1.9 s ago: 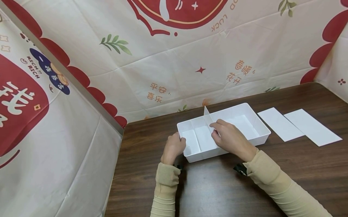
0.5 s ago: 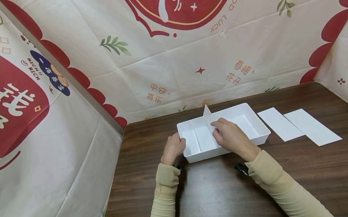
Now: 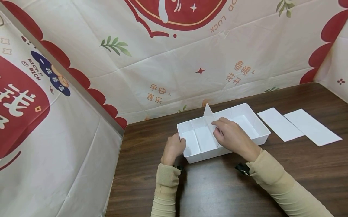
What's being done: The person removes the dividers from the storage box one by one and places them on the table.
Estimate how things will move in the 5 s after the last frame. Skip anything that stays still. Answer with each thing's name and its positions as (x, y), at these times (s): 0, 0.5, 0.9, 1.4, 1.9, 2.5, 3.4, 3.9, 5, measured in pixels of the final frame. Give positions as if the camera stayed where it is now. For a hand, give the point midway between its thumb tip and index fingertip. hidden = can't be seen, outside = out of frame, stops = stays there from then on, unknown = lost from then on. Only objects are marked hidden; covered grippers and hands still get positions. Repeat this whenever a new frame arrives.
white plastic divider: (212, 123) (213, 122) (215, 121) (218, 118) (223, 115) (230, 119) (242, 134) (236, 151) (239, 176)
right hand: (221, 127) (222, 125) (225, 123) (228, 120) (233, 117) (241, 121) (254, 138) (252, 153) (251, 172)

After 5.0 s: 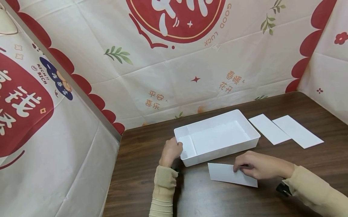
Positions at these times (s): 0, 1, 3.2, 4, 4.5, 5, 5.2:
white plastic divider: (232, 174) (230, 171) (224, 169) stops
right hand: (243, 171) (242, 167) (205, 148) (197, 145) stops

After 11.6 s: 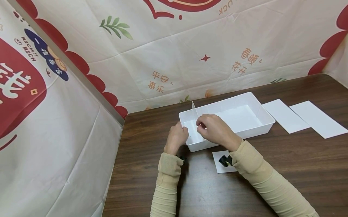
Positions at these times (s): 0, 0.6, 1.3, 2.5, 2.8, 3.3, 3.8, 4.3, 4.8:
white plastic divider: (197, 120) (197, 119) (198, 118) (210, 120) (216, 118) (232, 119) (250, 125) (266, 132) (278, 141)
right hand: (205, 126) (205, 125) (206, 123) (221, 118) (228, 117) (245, 118) (265, 125) (286, 133) (302, 141)

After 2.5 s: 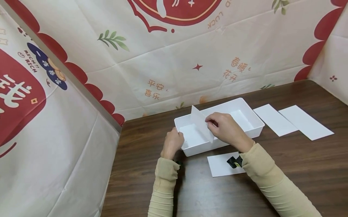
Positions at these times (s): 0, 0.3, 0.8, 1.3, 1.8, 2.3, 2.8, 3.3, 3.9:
white plastic divider: (202, 124) (209, 122) (223, 123) (240, 128) (255, 134) (266, 142) (276, 152) (277, 154) (277, 157)
right hand: (213, 122) (219, 121) (235, 122) (253, 128) (273, 134) (287, 142) (295, 147) (297, 150) (296, 157)

